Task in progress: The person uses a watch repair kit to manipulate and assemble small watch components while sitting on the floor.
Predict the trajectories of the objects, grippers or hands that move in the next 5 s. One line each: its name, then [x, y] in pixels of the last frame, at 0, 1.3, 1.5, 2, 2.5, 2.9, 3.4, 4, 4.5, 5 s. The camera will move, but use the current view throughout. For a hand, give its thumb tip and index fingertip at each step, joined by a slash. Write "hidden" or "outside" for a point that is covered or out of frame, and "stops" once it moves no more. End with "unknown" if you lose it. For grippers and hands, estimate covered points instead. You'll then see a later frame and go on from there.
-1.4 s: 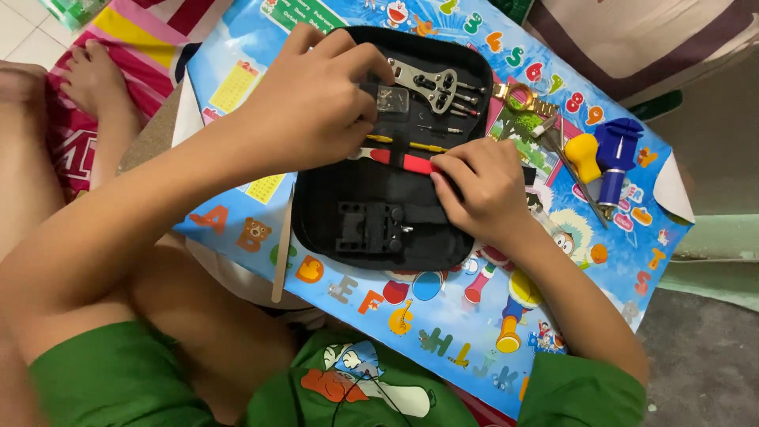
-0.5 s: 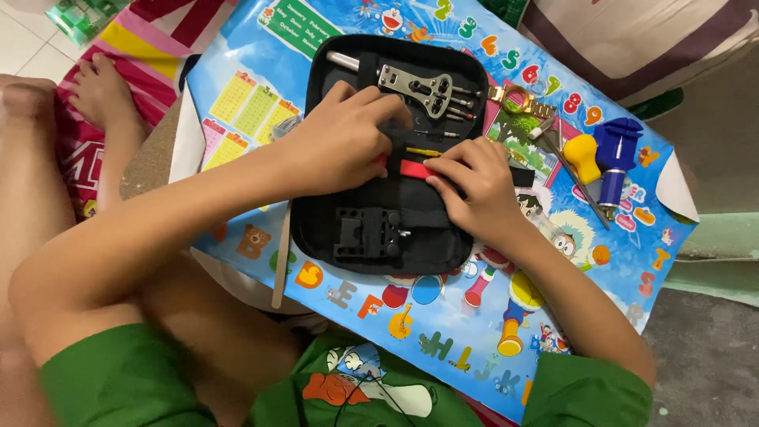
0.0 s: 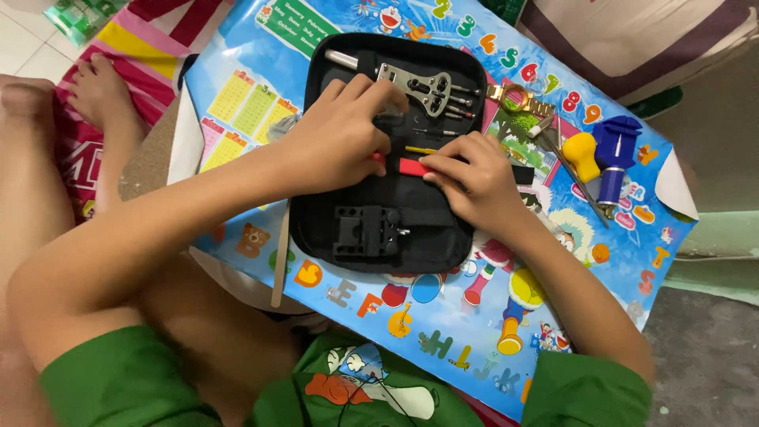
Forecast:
red-handled case knife: [401, 165] [383, 159] [385, 159] [387, 158] [386, 159] [383, 161] [387, 159] stops
left hand: [379, 166]/[380, 154] [357, 151]/[353, 141] [362, 154]/[355, 142] [367, 154]/[356, 156] [349, 157]/[344, 147] [317, 147]/[321, 146] [338, 172]/[336, 157] [346, 179]/[330, 172] [345, 156]/[333, 141] [337, 141]/[334, 139]
right hand: [429, 175]/[423, 163] [426, 163]/[435, 166] [425, 162]/[437, 168] [431, 171]/[436, 165] [431, 169]/[432, 156] [435, 169]/[430, 158] [424, 171]/[425, 152] [415, 163]/[425, 158] [415, 164]/[423, 152] [481, 129]/[467, 125]

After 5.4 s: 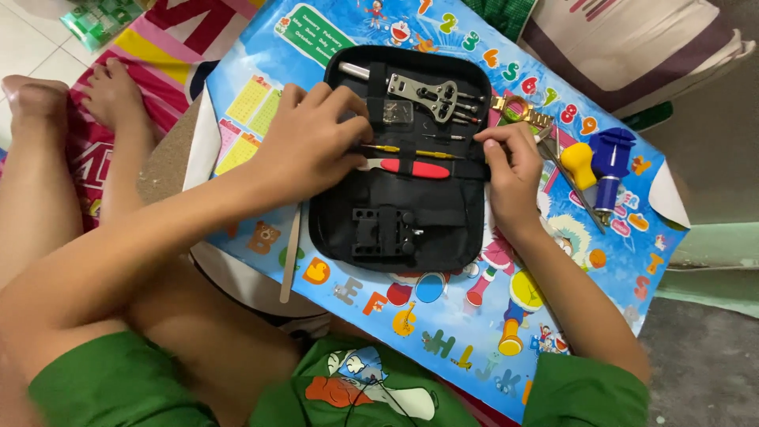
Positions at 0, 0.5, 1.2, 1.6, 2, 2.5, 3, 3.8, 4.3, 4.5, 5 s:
yellow-handled pry tool: [578, 164] [578, 164] [576, 168] [575, 169] [574, 171] [544, 177] [502, 185] [493, 190] [471, 176] stops
thin gold spring bar tool: [408, 151] [408, 151] [408, 151] [408, 151] [408, 151] [408, 151] [408, 151] [408, 151] [392, 152] [381, 152] [360, 144]
left hand: [359, 159]/[357, 142] [384, 267]/[387, 204] [393, 254]/[392, 193] [354, 129]/[364, 119] [359, 132]/[362, 131] [372, 132]/[369, 135] [366, 143]/[376, 128] [352, 140]/[359, 131] [342, 145]/[347, 134] [332, 152]/[333, 146] [315, 122]/[319, 122]
right hand: [487, 141]/[474, 139] [487, 143]/[472, 140] [559, 153]/[556, 134] [585, 171]/[580, 144] [598, 162]/[603, 143] [597, 159]/[597, 145] [495, 176]/[511, 163] [499, 155]/[516, 175] [446, 189]/[432, 182] stops

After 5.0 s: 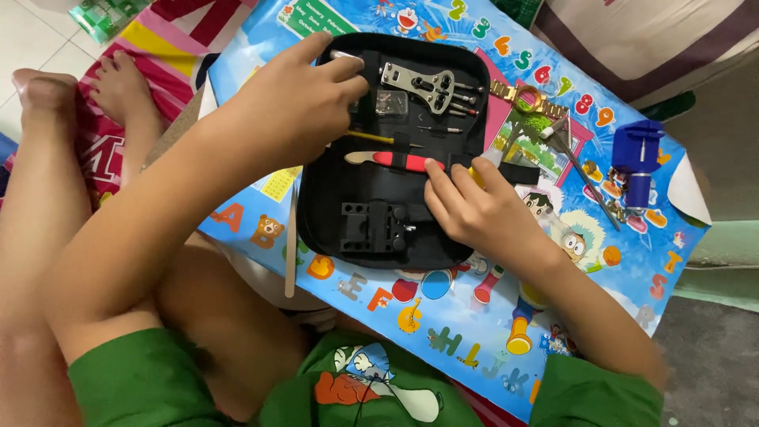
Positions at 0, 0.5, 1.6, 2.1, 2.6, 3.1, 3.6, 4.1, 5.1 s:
yellow-handled pry tool: [479, 174] [478, 175] [478, 174] [479, 172] [493, 166] [481, 147] [461, 152] stops
thin gold spring bar tool: [364, 136] [364, 137] [314, 64] [283, 88] [288, 96] stops
left hand: [319, 114]/[323, 113] [328, 113]/[333, 111] [247, 39]/[239, 50] [245, 112]/[226, 109] [295, 114]/[295, 109] [382, 148]/[383, 143] [392, 161]/[390, 158] stops
right hand: [453, 182]/[439, 174] [454, 182]/[442, 175] [454, 179]/[441, 174] [456, 178]/[442, 172] [485, 157]/[492, 148] [493, 122]/[492, 119] [456, 147]/[466, 130] [450, 149]/[455, 141] [447, 161]/[445, 138]

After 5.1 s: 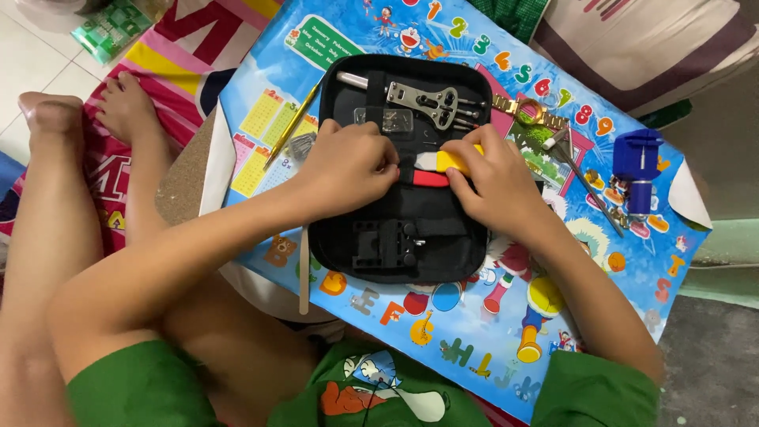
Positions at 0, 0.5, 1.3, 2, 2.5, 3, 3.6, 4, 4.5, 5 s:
red-handled case knife: [408, 177] [408, 177] [408, 177] [408, 177] [408, 177] [408, 177] [408, 177] [399, 177] [419, 178] [473, 158]
yellow-handled pry tool: [455, 160] [455, 166] [462, 167] [460, 163] [461, 165] [452, 163] [472, 171] [508, 179] [512, 171] [529, 168]
left hand: [391, 169]/[388, 167] [398, 151]/[414, 154] [429, 162]/[421, 161] [420, 155]/[426, 163] [406, 147]/[428, 157] [375, 154]/[389, 147] [367, 173]/[375, 159] [376, 182]/[382, 160] [388, 179]/[388, 164] [390, 189]/[387, 167]
right hand: [447, 170]/[445, 148] [445, 174]/[442, 153] [442, 175]/[441, 156] [453, 177]/[457, 148] [457, 179]/[456, 155] [444, 173]/[444, 149] [472, 177]/[473, 160] [409, 186]/[413, 162] [439, 162]/[444, 167] [511, 144]/[507, 145]

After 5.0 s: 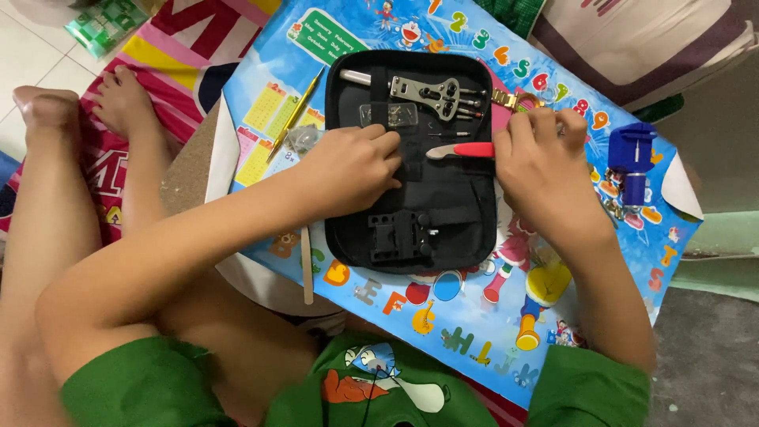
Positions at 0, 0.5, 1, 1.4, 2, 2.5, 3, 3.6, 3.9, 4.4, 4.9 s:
red-handled case knife: [477, 149] [467, 156] [436, 155] [429, 157] [416, 156] stops
yellow-handled pry tool: [532, 159] [547, 157] [547, 157] [547, 157] [547, 157] [537, 155] [465, 177] [461, 177] [457, 173] [458, 177] [469, 193]
left hand: [392, 182]/[390, 160] [395, 181]/[397, 156] [400, 175]/[399, 138] [403, 176]/[399, 141] [401, 178]/[400, 142] [360, 111]/[366, 107] [393, 172]/[384, 178] [399, 183]/[400, 167] [410, 177]/[399, 176] [414, 167]/[406, 185] [400, 169]/[400, 174]
right hand: [512, 137]/[509, 137] [488, 141]/[490, 149] [450, 152]/[461, 145] [423, 157]/[438, 145] [438, 162]/[445, 143] [533, 168]/[535, 147] [466, 183]/[462, 167] [462, 182]/[459, 172] [457, 179]/[449, 165] [454, 177]/[446, 161] [463, 183]/[442, 169]

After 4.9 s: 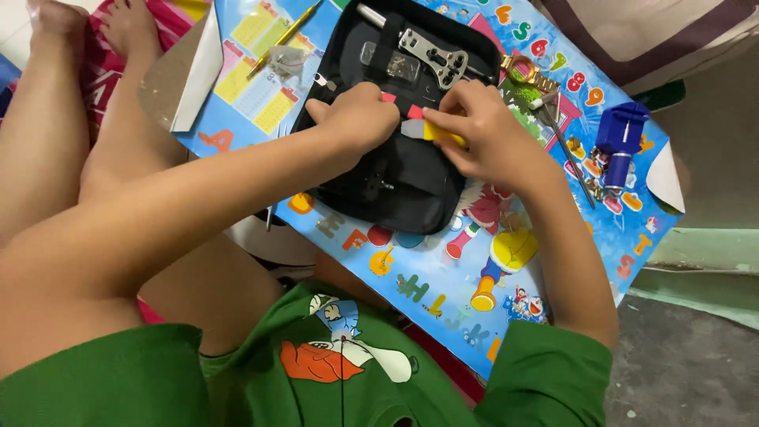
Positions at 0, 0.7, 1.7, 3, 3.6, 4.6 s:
black zippered tool case: [395, 116] [399, 113] [396, 111] [420, 126] [428, 145] [437, 142]
yellow-handled pry tool: [441, 134] [445, 140] [442, 136] [459, 147] [452, 187] [471, 170]
left hand: [382, 117]/[383, 126] [411, 127]/[402, 125] [388, 133]/[391, 117] [412, 129]/[397, 138] [415, 146]/[408, 157] [422, 144]/[411, 161]
right hand: [447, 139]/[424, 119] [447, 149]/[436, 124] [442, 146]/[421, 117] [472, 156]/[456, 128] [455, 194]/[450, 185] [465, 169]/[477, 161]

